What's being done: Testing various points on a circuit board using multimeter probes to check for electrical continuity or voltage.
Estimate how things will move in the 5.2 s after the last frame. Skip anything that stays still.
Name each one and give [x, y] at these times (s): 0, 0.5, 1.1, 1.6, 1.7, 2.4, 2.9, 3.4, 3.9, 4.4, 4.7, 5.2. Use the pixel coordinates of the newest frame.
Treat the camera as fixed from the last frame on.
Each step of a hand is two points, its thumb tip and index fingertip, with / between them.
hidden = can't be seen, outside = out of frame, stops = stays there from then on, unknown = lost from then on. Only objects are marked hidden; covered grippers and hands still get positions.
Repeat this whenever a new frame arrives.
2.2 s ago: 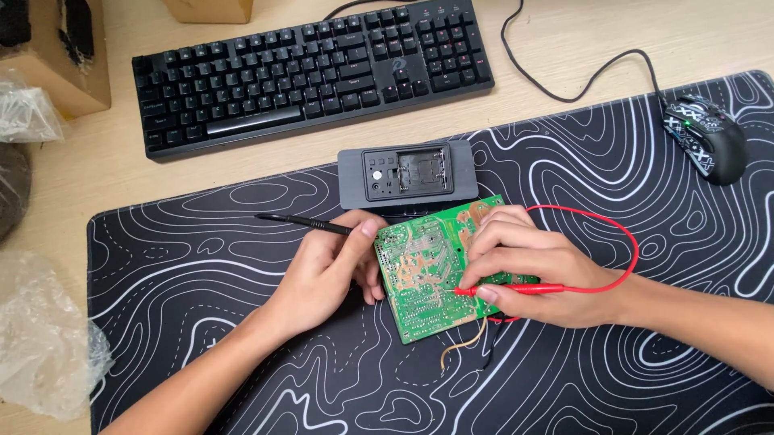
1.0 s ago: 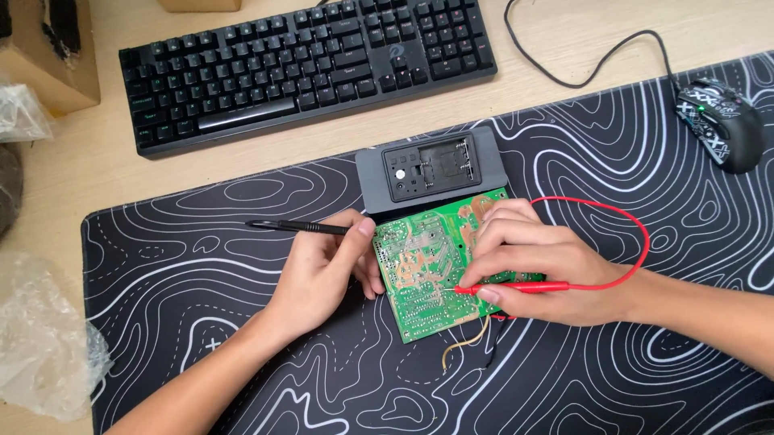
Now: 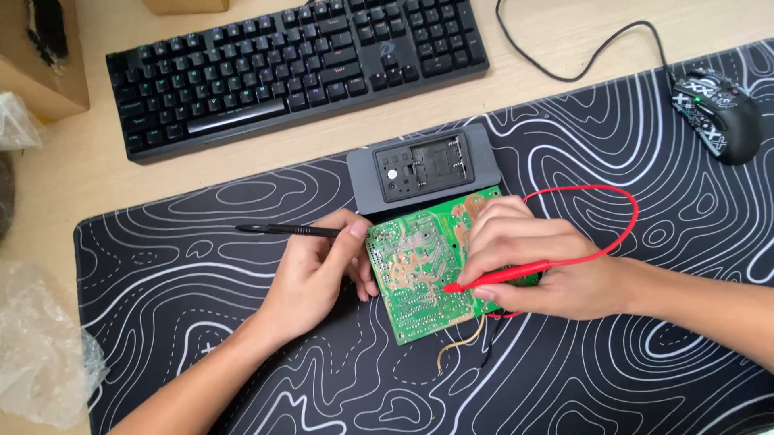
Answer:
black multimeter probe: [314, 231] [317, 219] [318, 229] [316, 230] [316, 229] [317, 228] [314, 227] [315, 224] [311, 222] [328, 205] [330, 204] [318, 216]
left hand: [361, 225]/[372, 249] [360, 221]/[364, 281] [361, 227]/[370, 288] [357, 224]/[349, 292] [357, 224]/[346, 289] [358, 224]/[350, 291] [354, 224]/[367, 267] [359, 220]/[367, 271] [357, 221]/[369, 241] [360, 232]/[340, 231] [351, 224]/[361, 217] [361, 226]/[349, 226]

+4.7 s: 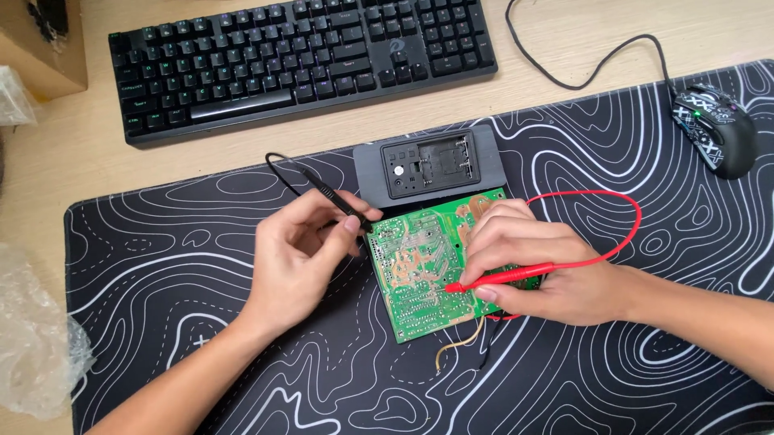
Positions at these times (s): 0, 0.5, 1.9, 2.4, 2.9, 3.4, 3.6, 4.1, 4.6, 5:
black multimeter probe: [335, 198] [322, 210] [320, 201] stops

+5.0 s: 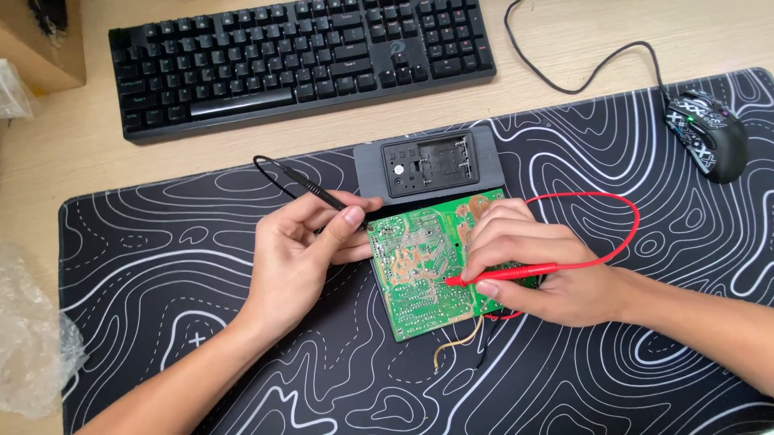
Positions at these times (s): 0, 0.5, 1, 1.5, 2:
red multimeter probe: [504, 274] [505, 276] [506, 274] [509, 274] [481, 303]
left hand: [355, 212]/[365, 207] [362, 213]/[363, 223] [359, 219]/[363, 220] [367, 226]/[351, 252] [459, 326]/[445, 304]
right hand: [478, 286]/[465, 282] [478, 288]/[464, 283] [482, 287]/[467, 281] [487, 286]/[467, 281] [497, 341]/[457, 288]

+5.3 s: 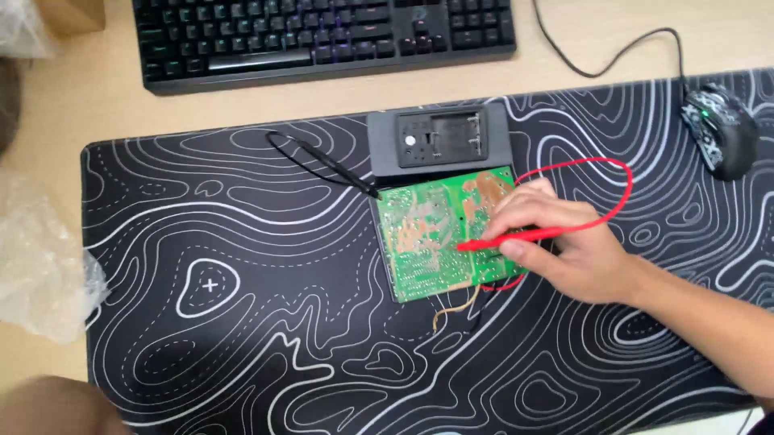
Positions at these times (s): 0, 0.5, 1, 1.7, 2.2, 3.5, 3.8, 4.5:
red multimeter probe: [510, 239] [514, 240] [515, 241] [506, 245] [500, 247] stops
black multimeter probe: [340, 170] [341, 176] [332, 203] [330, 194] stops
right hand: [504, 244]/[487, 237] [505, 249]/[488, 242] [505, 249]/[488, 244] [498, 254]/[472, 244] [494, 253]/[464, 247] [491, 253]/[460, 246] [494, 255]/[461, 253] [497, 257]/[465, 255]

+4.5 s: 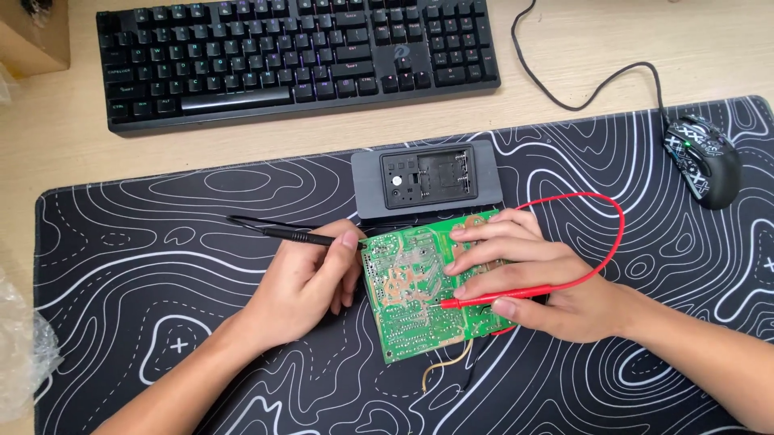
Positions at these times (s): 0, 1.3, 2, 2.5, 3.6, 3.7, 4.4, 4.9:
red multimeter probe: [496, 297] [496, 302] [495, 299] [495, 297] [514, 282] [516, 283] [518, 289] [512, 285]
black multimeter probe: [307, 237] [311, 238] [310, 238] [310, 238] [309, 222] [311, 221] [317, 225] [310, 237]
right hand: [495, 307]/[459, 302] [492, 313]/[457, 305] [494, 308]/[460, 302] [496, 305]/[462, 300] [512, 290]/[479, 277] [513, 291]/[480, 278] [511, 296]/[483, 282] [498, 296]/[477, 281]

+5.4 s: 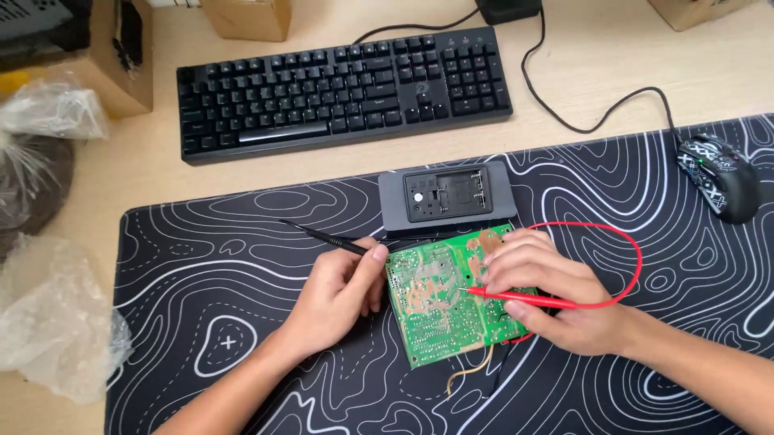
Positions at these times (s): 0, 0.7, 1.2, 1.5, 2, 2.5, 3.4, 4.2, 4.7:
red multimeter probe: [522, 298] [524, 294] [524, 291] [529, 289] [534, 289] [532, 296] [530, 303] [525, 303] [523, 299]
right hand: [504, 306]/[489, 294] [511, 300]/[490, 295] [508, 296]/[491, 295] [509, 293]/[490, 288] [519, 290]/[500, 279] [518, 297]/[500, 285] [515, 306]/[496, 297] [513, 305]/[491, 296] [502, 300]/[484, 297]

